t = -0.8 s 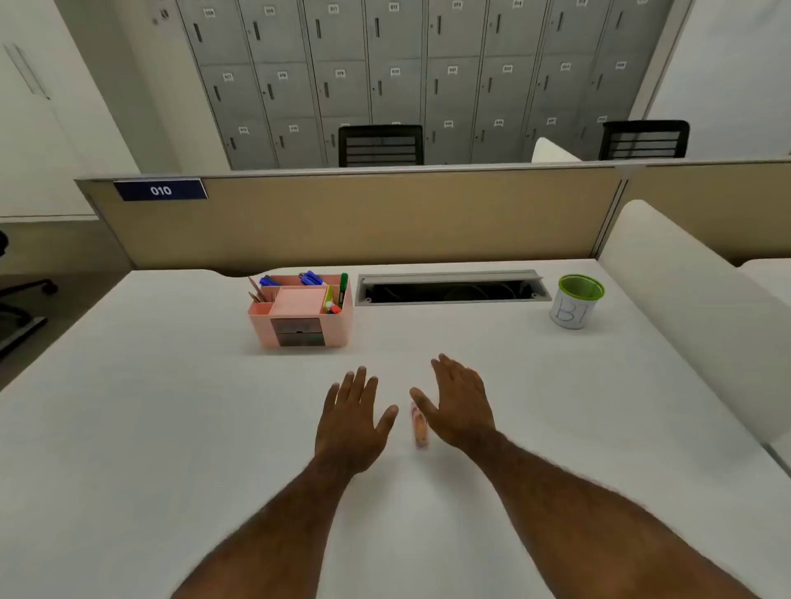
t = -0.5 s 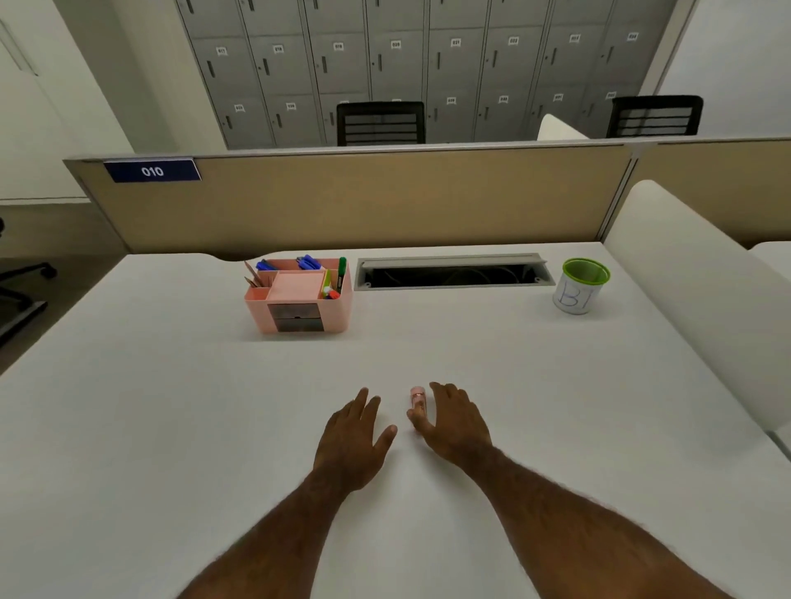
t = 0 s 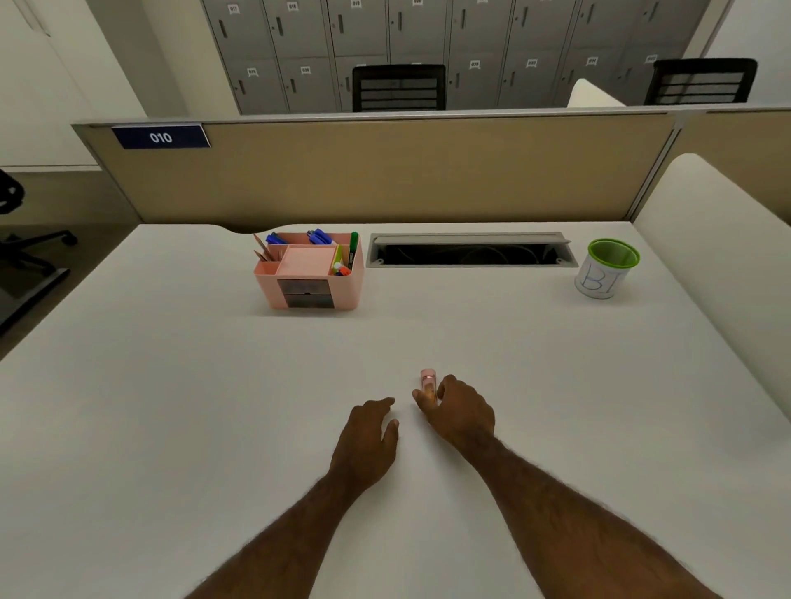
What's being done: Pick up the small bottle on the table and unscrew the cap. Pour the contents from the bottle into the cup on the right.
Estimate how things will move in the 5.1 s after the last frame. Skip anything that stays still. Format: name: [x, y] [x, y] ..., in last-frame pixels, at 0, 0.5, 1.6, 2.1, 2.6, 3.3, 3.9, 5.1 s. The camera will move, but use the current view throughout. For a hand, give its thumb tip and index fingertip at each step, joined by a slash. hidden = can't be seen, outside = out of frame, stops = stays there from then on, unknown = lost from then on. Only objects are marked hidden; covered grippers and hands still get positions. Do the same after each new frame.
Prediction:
small clear bottle: [429, 389] [408, 385] [403, 373] [405, 373] [395, 364] [425, 333] [561, 280] [636, 240]
pink bottle cap: [428, 375] [405, 375] hidden hidden [437, 370] stops
left hand: [393, 423]/[390, 399] [410, 384]/[414, 386] [409, 378]/[411, 379] [412, 380]/[409, 384] [401, 373]/[396, 367] [429, 341]/[426, 330] [409, 351]/[397, 326] [415, 341]/[398, 316]
right hand: [416, 390]/[440, 400] [407, 394]/[419, 402] [400, 356]/[408, 367] [407, 344]/[417, 361] [430, 376]/[435, 366] [424, 347]/[430, 334] [553, 290]/[565, 284] [639, 251]/[652, 236]

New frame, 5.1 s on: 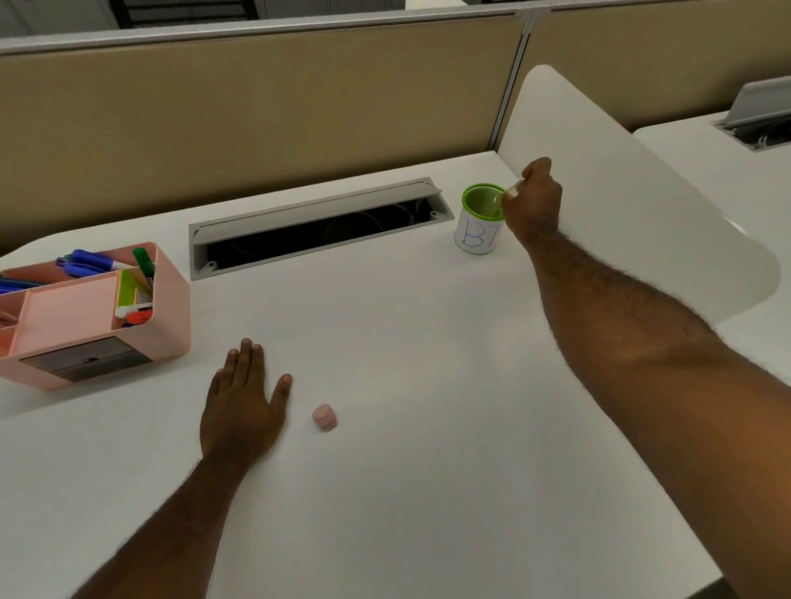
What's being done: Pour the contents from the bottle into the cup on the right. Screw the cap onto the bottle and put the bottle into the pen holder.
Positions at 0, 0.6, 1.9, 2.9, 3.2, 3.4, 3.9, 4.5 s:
small clear bottle: [513, 190] [508, 187] [342, 380] [283, 432] [287, 431] [288, 433] [271, 438] [165, 375]
pink bottle cap: [324, 417] [324, 417] [286, 416] [255, 430] [258, 434] [259, 437] [246, 430] [164, 341]
left hand: [283, 378]/[252, 346] [283, 377]/[251, 344] [296, 410]/[298, 394] [257, 431]/[258, 407] [266, 434]/[265, 407] [268, 436]/[268, 411] [247, 435]/[253, 409] [100, 363]/[97, 356]
right hand: [515, 199]/[525, 179] [511, 187]/[521, 170] [354, 388]/[359, 381] [300, 429]/[303, 422] [305, 416]/[301, 431] [305, 414]/[302, 434] [283, 421]/[286, 444] [151, 374]/[157, 335]

